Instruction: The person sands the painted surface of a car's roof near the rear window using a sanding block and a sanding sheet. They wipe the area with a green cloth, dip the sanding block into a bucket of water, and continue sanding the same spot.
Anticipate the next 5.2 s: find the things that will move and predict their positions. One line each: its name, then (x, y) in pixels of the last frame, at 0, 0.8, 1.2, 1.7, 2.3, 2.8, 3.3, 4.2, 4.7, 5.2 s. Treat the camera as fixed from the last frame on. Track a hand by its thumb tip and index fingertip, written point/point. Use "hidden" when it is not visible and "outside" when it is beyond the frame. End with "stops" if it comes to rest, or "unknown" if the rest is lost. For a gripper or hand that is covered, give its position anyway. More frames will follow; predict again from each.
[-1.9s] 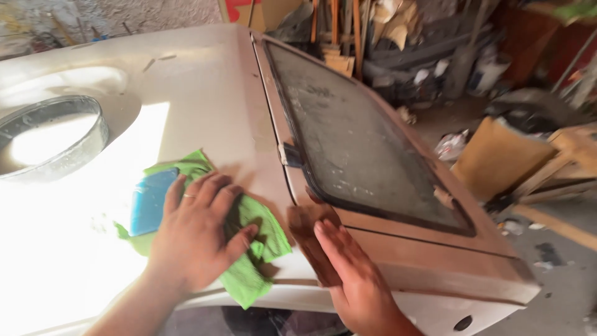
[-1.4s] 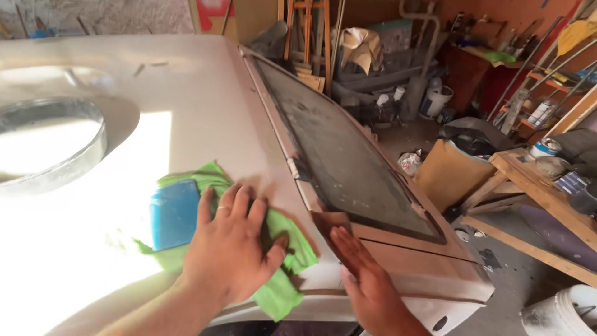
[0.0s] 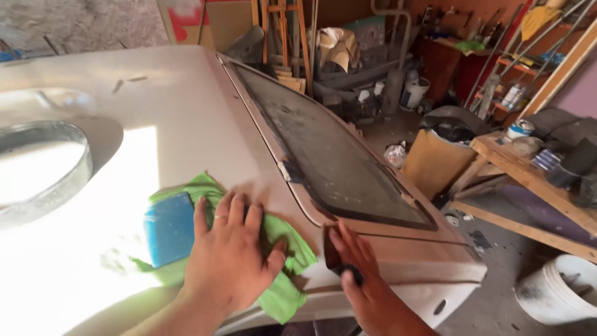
brown and black sandpaper sheet: (340, 252) (329, 253) (335, 271) (338, 271) (334, 266) (338, 267) (340, 269) (330, 250) (335, 267) (335, 264)
left hand: (278, 245)/(253, 200) (283, 251)/(257, 204) (284, 257)/(261, 205) (288, 253)/(265, 204) (288, 248)/(265, 201) (289, 251)/(264, 202) (286, 250)/(261, 203) (288, 248)/(263, 202) (284, 246)/(261, 199) (281, 250)/(257, 201)
right hand: (345, 276)/(336, 237) (348, 279)/(332, 242) (350, 287)/(337, 247) (356, 290)/(341, 250) (350, 281)/(336, 241) (355, 278)/(336, 243) (352, 275)/(332, 243) (348, 271)/(332, 237) (353, 279)/(337, 241) (348, 275)/(331, 237)

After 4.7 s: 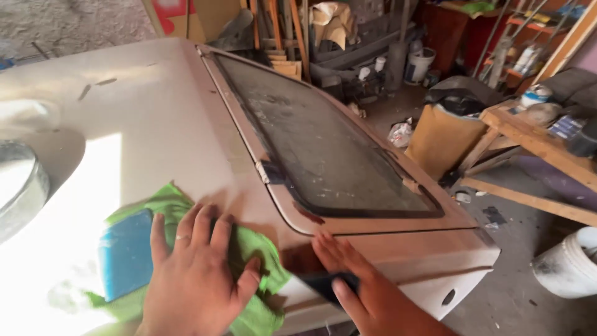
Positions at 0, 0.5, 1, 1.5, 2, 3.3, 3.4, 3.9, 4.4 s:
brown and black sandpaper sheet: (315, 271) (315, 267) (309, 259) (311, 254) (305, 254) (338, 205) (336, 208) (325, 218) (326, 226)
left hand: (252, 257)/(222, 206) (249, 261)/(219, 209) (242, 254)/(213, 203) (241, 245)/(211, 198) (239, 245)/(209, 199) (263, 235)/(225, 193) (260, 236)/(224, 194) (245, 244)/(214, 202) (245, 252)/(212, 203)
right hand: (335, 282)/(316, 240) (330, 278)/(310, 238) (323, 269)/(302, 234) (326, 261)/(307, 229) (323, 262)/(305, 230) (335, 248)/(323, 210) (333, 247)/(322, 211) (319, 242)/(308, 217) (315, 252)/(304, 220)

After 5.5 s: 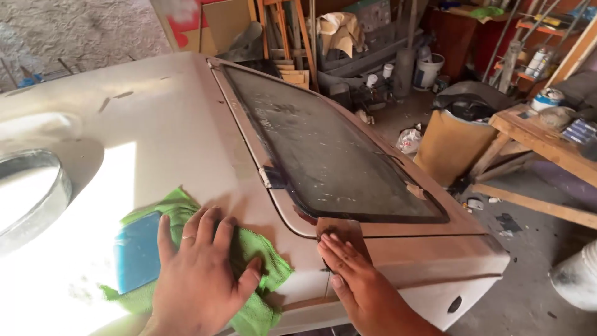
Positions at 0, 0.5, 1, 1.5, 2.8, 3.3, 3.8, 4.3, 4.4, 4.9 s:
brown and black sandpaper sheet: (341, 243) (335, 236) (332, 235) (366, 244) (360, 236) (330, 244) (339, 271) (362, 265) (368, 281) (354, 313)
left hand: (255, 266)/(228, 215) (256, 265)/(227, 216) (256, 262)/(228, 214) (254, 260)/(226, 213) (275, 281)/(247, 237) (314, 260)/(295, 223) (296, 304)/(289, 262) (333, 304)/(317, 288) (335, 305)/(319, 291) (325, 308)/(320, 305)
right hand: (329, 271)/(317, 239) (323, 264)/(311, 232) (323, 257)/(308, 231) (369, 248)/(342, 241) (385, 234)/(383, 215) (352, 282)/(350, 240) (385, 289)/(378, 263) (403, 306)/(401, 281) (421, 283)/(411, 265) (395, 300)/(389, 302)

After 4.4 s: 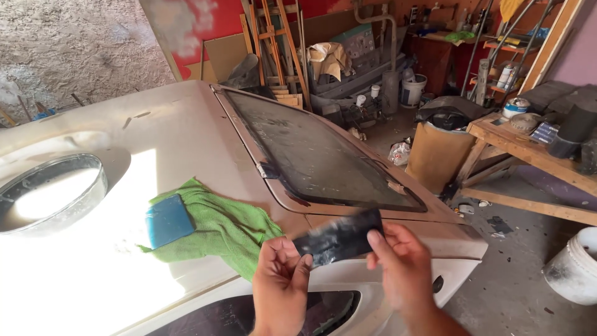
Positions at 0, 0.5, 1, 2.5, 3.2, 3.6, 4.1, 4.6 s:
brown and black sandpaper sheet: (338, 239) (325, 265) (323, 281) (319, 212) (324, 198) (314, 193) (317, 195) (309, 191)
left hand: (310, 259)/(296, 246) (298, 257)/(296, 255) (289, 270)/(295, 251) (307, 223)/(312, 207) (248, 227)/(240, 209) (247, 226)/(237, 205) stops
right hand: (383, 240)/(376, 227) (363, 257)/(358, 260) (357, 246)/(350, 240) (334, 227)/(329, 206) (316, 214)/(311, 205) (312, 213)/(303, 205) (314, 212)/(303, 204) (294, 250)/(303, 198)

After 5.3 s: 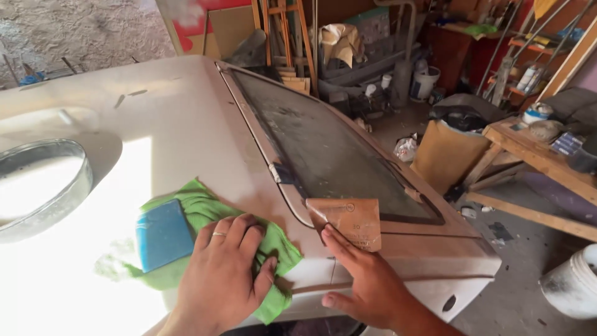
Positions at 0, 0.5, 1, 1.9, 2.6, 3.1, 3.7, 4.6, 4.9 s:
brown and black sandpaper sheet: (345, 223) (346, 227) (345, 231) (340, 213) (357, 203) (342, 225) (331, 215) (340, 215) (347, 226)
right hand: (317, 301)/(323, 230) (319, 294)/(323, 229) (321, 299)/(324, 232) (339, 297)/(327, 228) (350, 236)/(351, 213) (334, 265)/(326, 230) (321, 307)/(322, 232) (332, 298)/(325, 230) (338, 297)/(325, 232)

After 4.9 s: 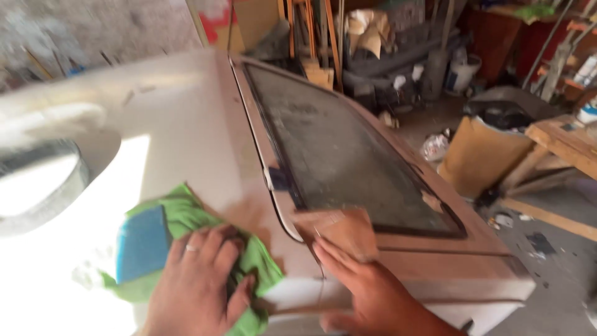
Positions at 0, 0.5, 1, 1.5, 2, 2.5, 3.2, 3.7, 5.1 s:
brown and black sandpaper sheet: (337, 234) (331, 221) (323, 217) (323, 215) (330, 226) (359, 201) (357, 185) (359, 186) (322, 258)
left hand: (249, 277)/(237, 237) (250, 274)/(238, 235) (251, 275)/(240, 236) (252, 274)/(239, 235) (252, 281)/(240, 241) (264, 278)/(247, 239) (269, 276)/(250, 239) (279, 269)/(260, 233) (228, 301)/(216, 264)
right hand: (318, 315)/(315, 238) (306, 316)/(315, 230) (319, 317)/(316, 237) (324, 311)/(316, 236) (330, 314)/(315, 237) (350, 258)/(342, 223) (363, 266)/(335, 225) (367, 260)/(340, 224) (287, 326)/(303, 254)

